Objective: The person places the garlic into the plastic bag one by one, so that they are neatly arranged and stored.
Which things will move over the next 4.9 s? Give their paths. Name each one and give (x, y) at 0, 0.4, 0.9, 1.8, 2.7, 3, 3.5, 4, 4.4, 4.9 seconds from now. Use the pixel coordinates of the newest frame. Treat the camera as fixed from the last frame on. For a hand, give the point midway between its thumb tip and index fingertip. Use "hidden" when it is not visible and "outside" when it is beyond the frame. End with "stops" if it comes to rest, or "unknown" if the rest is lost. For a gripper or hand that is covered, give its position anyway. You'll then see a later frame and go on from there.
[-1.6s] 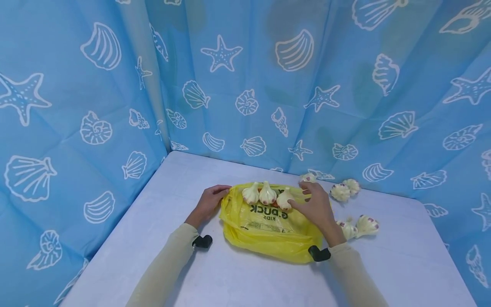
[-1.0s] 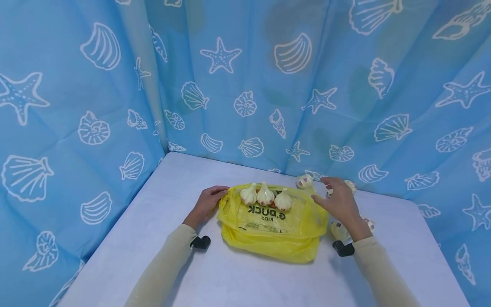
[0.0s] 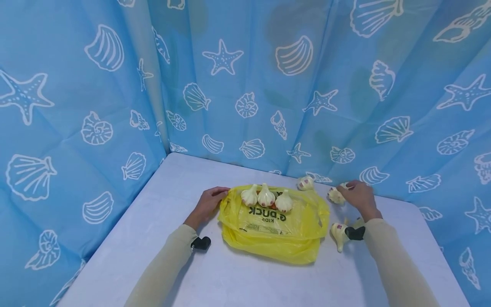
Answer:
right hand: (342, 186) (342, 189) (340, 191) (339, 190) (339, 198) (337, 196) stops

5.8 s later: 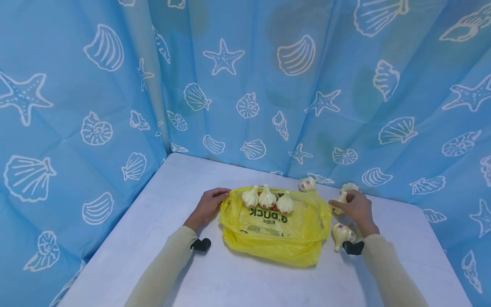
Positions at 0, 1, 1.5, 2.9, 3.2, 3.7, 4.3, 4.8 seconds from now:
white garlic bulb: (339, 205) (339, 204) (339, 204) (327, 189) (318, 191) (308, 197) (305, 204) (305, 205)
right hand: (335, 201) (338, 202) (337, 202) (327, 186) (319, 188) (310, 195) (307, 201) (306, 202)

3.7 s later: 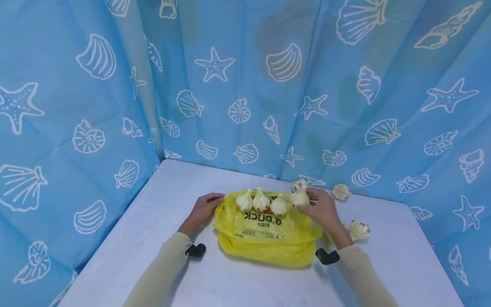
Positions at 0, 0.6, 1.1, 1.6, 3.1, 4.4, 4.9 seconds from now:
white garlic bulb: (300, 198) (298, 205) stops
right hand: (302, 196) (299, 202) (299, 203) (298, 204) (296, 206) (303, 198) (318, 200)

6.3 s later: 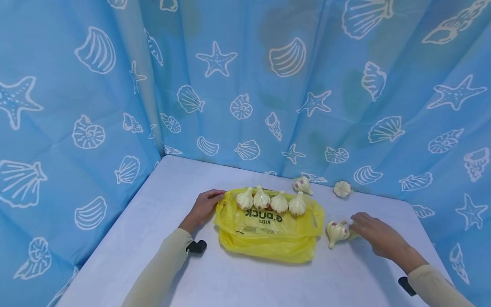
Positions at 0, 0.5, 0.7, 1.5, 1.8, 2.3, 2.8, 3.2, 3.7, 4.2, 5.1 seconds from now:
white garlic bulb: (356, 231) (356, 230) (357, 230) (350, 203) (333, 197) (292, 194) (257, 205) (245, 212) (242, 218) stops
right hand: (357, 234) (357, 231) (357, 230) (347, 201) (333, 194) (293, 191) (261, 202) (249, 209) (246, 215) stops

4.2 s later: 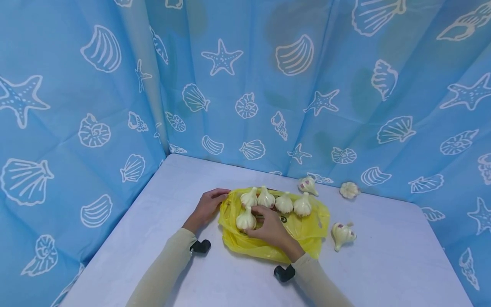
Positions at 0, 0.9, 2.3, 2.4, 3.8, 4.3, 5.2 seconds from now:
right hand: (249, 217) (249, 219) (249, 216) (249, 216) (279, 200) (313, 199) (354, 217)

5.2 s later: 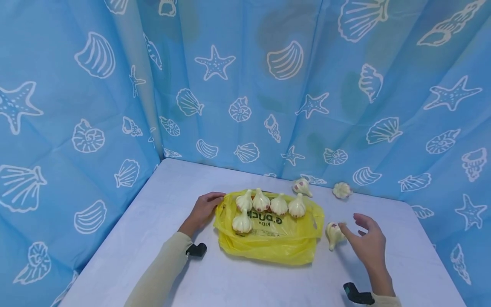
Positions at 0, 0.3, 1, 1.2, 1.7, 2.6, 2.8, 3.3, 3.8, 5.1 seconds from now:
white garlic bulb: (335, 234) (335, 234) (335, 232) (335, 233) (335, 235) (336, 228) (337, 228) (342, 221) (343, 216) (279, 217)
right hand: (347, 216) (350, 222) (348, 227) (347, 226) (345, 227) (339, 223) (343, 222) (345, 215) (343, 211) (282, 216)

